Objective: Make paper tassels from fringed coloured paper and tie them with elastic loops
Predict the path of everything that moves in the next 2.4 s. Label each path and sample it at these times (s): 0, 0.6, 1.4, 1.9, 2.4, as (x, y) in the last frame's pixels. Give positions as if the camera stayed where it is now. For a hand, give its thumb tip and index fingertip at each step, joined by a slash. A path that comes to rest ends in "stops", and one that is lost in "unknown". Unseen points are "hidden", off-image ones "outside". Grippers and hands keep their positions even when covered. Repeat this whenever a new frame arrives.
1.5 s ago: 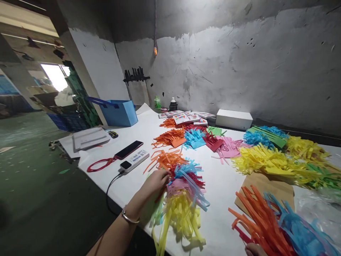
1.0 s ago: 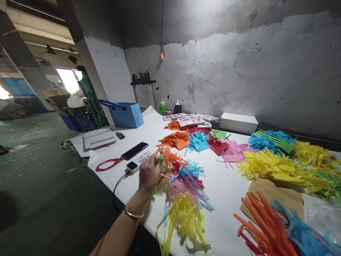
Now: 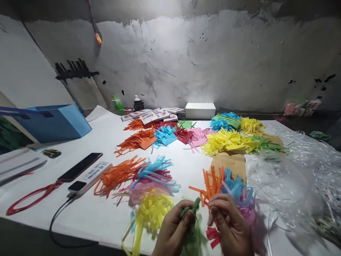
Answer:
green paper tassel: (192, 226) (191, 231) (187, 235) (174, 249) hidden
yellow paper tassel: (152, 211) (152, 211) (152, 211) (141, 221) (143, 246)
thin white ribbon: (210, 210) (203, 221) hidden hidden hidden
left hand: (193, 211)/(198, 213) (194, 212)/(197, 209) (206, 245)/(215, 240) (148, 212)/(154, 203) (169, 216)/(174, 218)
right hand: (212, 209)/(206, 212) (205, 218)/(201, 224) (213, 211)/(211, 214) unknown

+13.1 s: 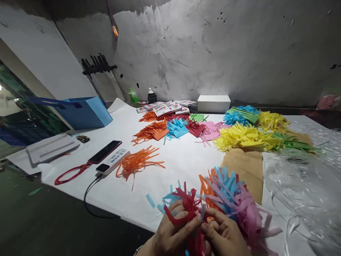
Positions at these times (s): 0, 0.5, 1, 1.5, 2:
blue paper tassel: (168, 201) (172, 199) (170, 211) (171, 214) (169, 216)
left hand: (195, 228)/(205, 218) (194, 228)/(201, 221) (197, 220)/(197, 225) (200, 229)/(201, 228) (200, 233)/(204, 211)
right hand: (203, 222)/(197, 213) (203, 226)/(194, 226) (202, 230)/(208, 238) (204, 231)/(204, 225) (220, 221)/(216, 228)

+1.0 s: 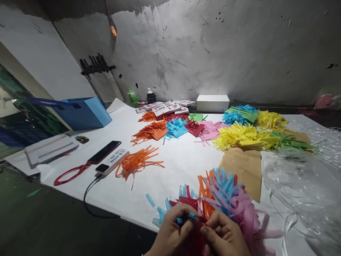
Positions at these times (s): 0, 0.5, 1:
left hand: (196, 218)/(196, 223) (198, 226)/(200, 226) (199, 231)/(202, 209)
right hand: (201, 228)/(207, 236) (202, 228)/(203, 223) (218, 219)/(214, 225)

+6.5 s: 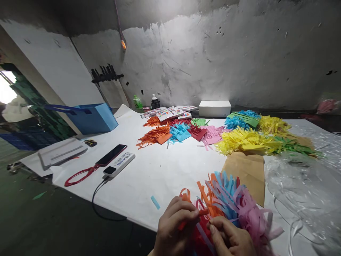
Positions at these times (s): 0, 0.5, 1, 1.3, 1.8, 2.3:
blue paper tassel: hidden hidden hidden (197, 251) (234, 179) hidden
orange paper tassel: (188, 210) (178, 214) (187, 207) (184, 223) (232, 165) (248, 152)
thin white ribbon: hidden (208, 218) (204, 216) (193, 204) (168, 160) (163, 180)
left hand: (196, 218)/(201, 221) (205, 230)/(211, 231) (205, 218)/(207, 223) (182, 193)/(182, 198) (99, 156)/(85, 157) (79, 149)/(65, 152)

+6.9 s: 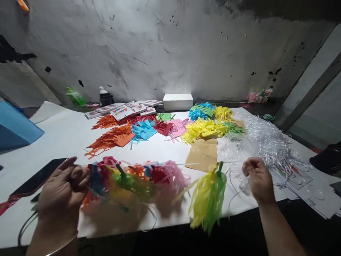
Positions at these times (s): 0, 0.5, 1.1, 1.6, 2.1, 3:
green paper tassel: (129, 183) (141, 192) (156, 202) (148, 199) (168, 194) (179, 183)
yellow paper tassel: (118, 181) (129, 185) hidden hidden (157, 199) (166, 189)
red paper tassel: (105, 174) (120, 165) hidden hidden (150, 169) (158, 170)
blue paper tassel: (96, 180) (110, 175) (126, 174) (134, 174) (142, 194) (149, 190)
orange paper tassel: (88, 196) (99, 183) (147, 167) (146, 158) (136, 182) (143, 179)
bunch of multicoloured tassels: (165, 181) (165, 174) (180, 182) (177, 182) (184, 177) (191, 170)
thin white ribbon: (192, 164) (189, 150) (198, 140) (174, 177) (154, 174) (172, 160)
right hand: (243, 163)/(243, 165) (225, 120)/(225, 128) (221, 112)/(221, 117) (180, 179)/(176, 175) (196, 157)/(198, 165) (200, 156)/(201, 165)

